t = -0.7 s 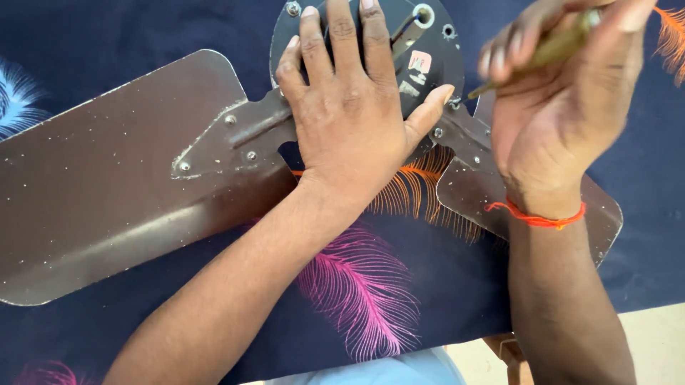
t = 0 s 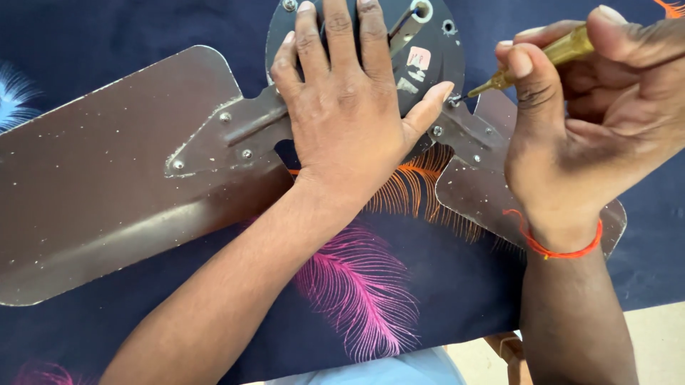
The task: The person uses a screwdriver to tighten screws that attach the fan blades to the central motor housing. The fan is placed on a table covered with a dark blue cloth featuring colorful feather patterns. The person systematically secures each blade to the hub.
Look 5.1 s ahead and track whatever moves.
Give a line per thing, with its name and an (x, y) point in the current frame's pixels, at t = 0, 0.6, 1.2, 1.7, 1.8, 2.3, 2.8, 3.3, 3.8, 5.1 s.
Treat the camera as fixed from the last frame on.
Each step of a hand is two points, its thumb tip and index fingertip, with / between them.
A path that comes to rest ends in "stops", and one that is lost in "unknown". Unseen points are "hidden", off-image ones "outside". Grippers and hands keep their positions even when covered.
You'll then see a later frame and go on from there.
yellow-handled screwdriver: (537, 61) (538, 62) (510, 90) (484, 97) (477, 101) (488, 94) (569, 42) (561, 73) (553, 54) outside
three-blade ceiling fan: (365, 66) (367, 68) (362, 65) (361, 63) (360, 64) (365, 64) (368, 65) (369, 64) (373, 58) (384, 18)
right hand: (527, 84)/(594, 47) (544, 72)/(606, 30) (516, 85)/(539, 95) (528, 123)/(511, 91) (533, 120)/(505, 95) (538, 114)/(509, 91) (557, 31)/(633, 5) (580, 76)/(633, 43) (564, 54)/(596, 14) outside

